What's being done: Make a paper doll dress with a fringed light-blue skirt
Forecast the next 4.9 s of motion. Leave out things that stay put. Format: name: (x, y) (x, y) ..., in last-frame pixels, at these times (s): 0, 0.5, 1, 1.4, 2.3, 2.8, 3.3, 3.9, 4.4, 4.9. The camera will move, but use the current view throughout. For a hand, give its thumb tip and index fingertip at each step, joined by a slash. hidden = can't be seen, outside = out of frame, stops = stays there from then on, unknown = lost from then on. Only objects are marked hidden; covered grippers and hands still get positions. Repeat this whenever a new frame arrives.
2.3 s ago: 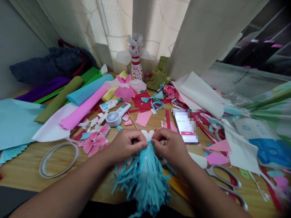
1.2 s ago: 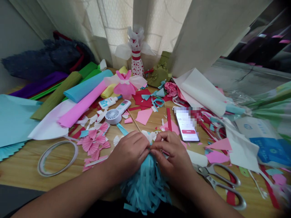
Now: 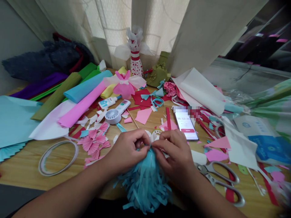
paper doll dress with fringed light-blue skirt: (147, 177) (147, 177) (146, 176) (147, 176) (148, 177) (145, 177) (145, 176) (143, 175) (141, 168) (142, 183)
left hand: (145, 148)/(147, 148) (148, 147)/(151, 150) (145, 147)/(147, 150) (149, 152)/(153, 151) (147, 149)/(149, 153) (143, 147)/(141, 151) (144, 146)/(141, 146) (151, 142)/(141, 151) (152, 132)/(141, 141) (155, 139)/(147, 145)
right hand: (155, 146)/(152, 147) (155, 144)/(154, 147) (157, 143)/(155, 147) (160, 143)/(151, 142) (161, 145)/(159, 147) (164, 148)/(164, 148) (167, 146)/(166, 148) (153, 147)/(157, 150) (152, 150)/(157, 147) (150, 160)/(152, 147)

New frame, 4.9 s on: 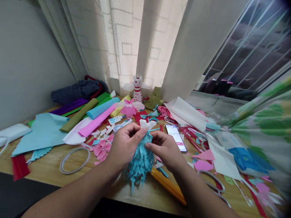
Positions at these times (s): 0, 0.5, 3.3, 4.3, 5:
paper doll dress with fringed light-blue skirt: (140, 156) (143, 162) hidden (141, 185) (142, 181)
scissors with gray and white handles: (202, 177) (202, 177) (185, 187) (186, 188) (186, 186)
left hand: (146, 130)/(143, 136) (148, 138)/(157, 131) unknown
right hand: (145, 146)/(146, 141) (150, 143)/(150, 142) (187, 207)/(187, 190) (191, 205)/(195, 199) (188, 196)/(194, 204)

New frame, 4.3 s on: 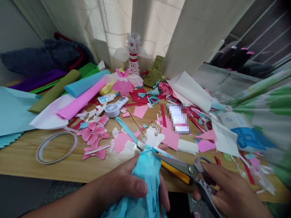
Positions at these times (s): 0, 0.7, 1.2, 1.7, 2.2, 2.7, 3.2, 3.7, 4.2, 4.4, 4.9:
paper doll dress with fringed light-blue skirt: (145, 182) (146, 177) (148, 172) (149, 167) (151, 168) (141, 157) (136, 123) (154, 121) (151, 115) (148, 118) (148, 118)
scissors with gray and white handles: (192, 171) (192, 169) (188, 153) (187, 151) (187, 151) (184, 148) (173, 148) (176, 148) stops
left hand: (148, 194)/(166, 204) (149, 187)/(168, 191) unknown
right hand: (197, 187)/(201, 181) (195, 180)/(201, 186) (207, 160)/(201, 150) (201, 161)/(203, 150) (201, 161)/(204, 151) (196, 160)/(199, 157) (188, 160)/(185, 154) (166, 121)/(166, 117) (162, 91)/(162, 91) (158, 94)/(160, 95) (157, 95)/(161, 90)

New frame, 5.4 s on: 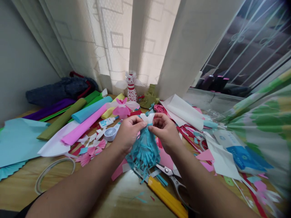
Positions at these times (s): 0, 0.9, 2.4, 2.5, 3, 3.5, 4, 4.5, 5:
paper doll dress with fringed light-blue skirt: (145, 147) (148, 156) (146, 134) (146, 135) (146, 136) (149, 135) (148, 137) (147, 137) (146, 133)
left hand: (148, 122)/(143, 126) (148, 132)/(141, 137) (133, 131)/(134, 129) (133, 132)/(134, 130) (134, 133)/(136, 131) (145, 125)/(147, 122) (147, 125)/(149, 124) (152, 123)/(150, 118) (152, 122)/(151, 121)
right hand: (147, 127)/(152, 117) (147, 141)/(153, 125) (151, 124)/(153, 123) (151, 125)/(153, 124) (153, 128)/(154, 122) (157, 124)/(155, 122) (155, 124)/(152, 124) (154, 124)/(153, 120) (155, 125)/(154, 123)

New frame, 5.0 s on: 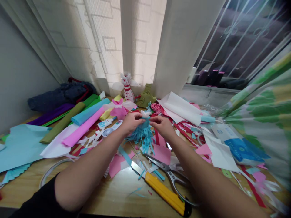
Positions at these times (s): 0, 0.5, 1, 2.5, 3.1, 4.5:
light-blue paper strip: (126, 156) (126, 156) (126, 156) (139, 196) (141, 164) (124, 157)
left hand: (147, 120)/(146, 119) (133, 122)/(135, 119) (120, 179)/(122, 179) (127, 194)/(127, 201) (126, 190)/(127, 188) (126, 162)/(125, 167)
right hand: (150, 123)/(149, 121) (173, 135)/(172, 136) (163, 189)/(159, 185) (142, 204)/(141, 183) (150, 186)/(151, 195) (181, 185)/(177, 167)

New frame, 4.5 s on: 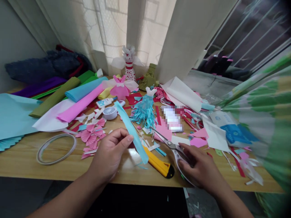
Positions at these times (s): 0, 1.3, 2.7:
scissors with gray and white handles: (170, 144) (161, 180) (162, 182)
light-blue paper strip: (131, 131) (124, 122) (126, 123)
left hand: (134, 136)/(132, 141) (130, 129)/(128, 135) (133, 131)/(130, 136)
right hand: (182, 159)/(179, 145) outside/(155, 187) outside/(158, 189)

